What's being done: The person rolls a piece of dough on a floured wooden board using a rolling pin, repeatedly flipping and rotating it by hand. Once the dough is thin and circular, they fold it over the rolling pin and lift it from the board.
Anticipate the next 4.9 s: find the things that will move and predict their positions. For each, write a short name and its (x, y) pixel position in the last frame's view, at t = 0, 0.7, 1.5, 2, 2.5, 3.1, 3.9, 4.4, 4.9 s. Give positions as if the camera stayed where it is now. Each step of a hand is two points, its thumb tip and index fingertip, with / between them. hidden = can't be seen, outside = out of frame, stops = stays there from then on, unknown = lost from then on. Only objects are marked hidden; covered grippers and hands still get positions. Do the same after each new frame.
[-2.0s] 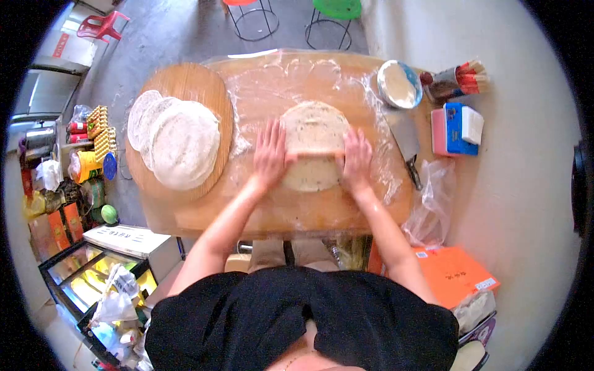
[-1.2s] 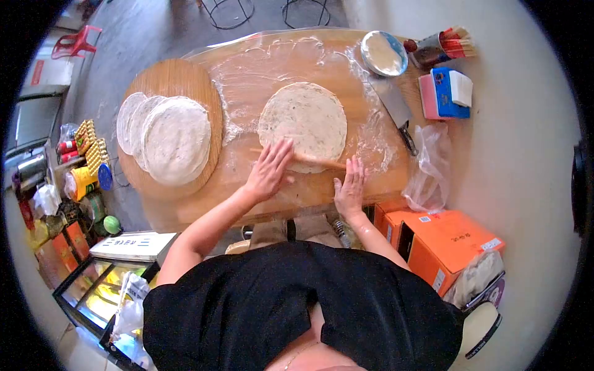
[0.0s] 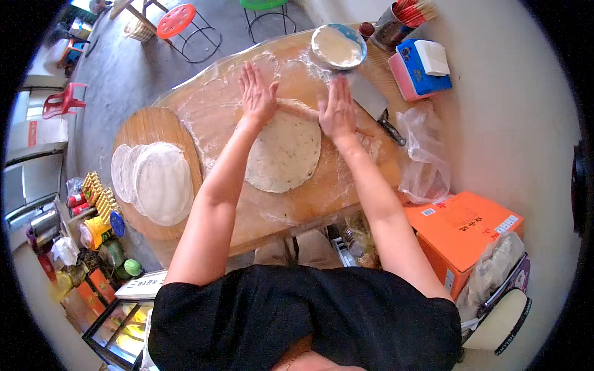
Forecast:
round herb-speckled dough sheet: (283, 148) (283, 148) (265, 152) stops
wooden rolling pin: (302, 111) (294, 111) (270, 137) (289, 166) (287, 159) (254, 104) (286, 155) (291, 172) (291, 204)
left hand: (277, 79)/(254, 61) (250, 193)/(252, 192) (252, 179)/(254, 187) (269, 174)/(252, 151) (271, 165)/(251, 144) (222, 88)/(196, 80) (279, 168)/(251, 146) (281, 183)/(258, 154) (272, 213)/(259, 184)
right hand: (319, 97)/(335, 74) (316, 124)/(318, 117) (298, 155)/(294, 136) (325, 164)/(322, 147) (313, 142)/(315, 119) (263, 70)/(267, 48) (314, 135)/(316, 115) (317, 170)/(319, 151) (314, 211)/(312, 193)

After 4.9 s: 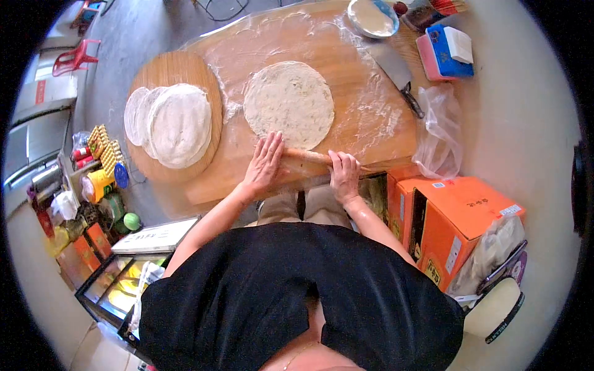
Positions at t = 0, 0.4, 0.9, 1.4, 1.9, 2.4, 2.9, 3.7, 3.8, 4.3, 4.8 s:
round herb-speckled dough sheet: (289, 106) (289, 106) (289, 106) (289, 106) (289, 106) (289, 106) (290, 106) (321, 93) (321, 94) (308, 95) (301, 103)
wooden rolling pin: (309, 156) (346, 115) (342, 85) (334, 86) (317, 101) (307, 144) (293, 99) (310, 105) (309, 105) (298, 110) (292, 114)
left hand: (289, 162)/(281, 131) (355, 87)/(351, 56) (324, 56)/(312, 31) (317, 92)/(306, 61) (296, 78)/(283, 53) (265, 150)/(260, 131) (258, 122)/(250, 126) (306, 148)/(304, 143) (296, 154)/(295, 153) (311, 107)/(305, 101) (279, 118)/(283, 119)
right hand: (329, 166)/(331, 148) (354, 123)/(369, 111) (347, 87)/(362, 70) (347, 109)/(361, 89) (328, 97)/(339, 82) (334, 147)/(337, 133) (318, 131)/(318, 112) (326, 132)/(323, 127) (325, 134)/(322, 132) (323, 140)/(324, 128) (313, 145)/(314, 136)

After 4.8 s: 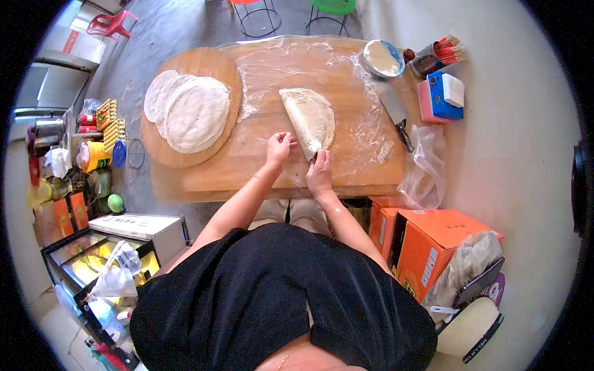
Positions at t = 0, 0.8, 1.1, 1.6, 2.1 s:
round herb-speckled dough sheet: (308, 121) (288, 106) (240, 117) (133, 174) (106, 181)
wooden rolling pin: (299, 127) (273, 109) (212, 130) (121, 183) (91, 186)
left hand: (287, 129)/(289, 131) (250, 121)/(260, 119) (205, 128)/(230, 111) (121, 183)/(126, 166) (101, 178)/(105, 168)
right hand: (312, 158)/(314, 150) (292, 151)/(289, 153) (239, 163)/(238, 164) (139, 188)/(141, 191) (98, 189)/(100, 191)

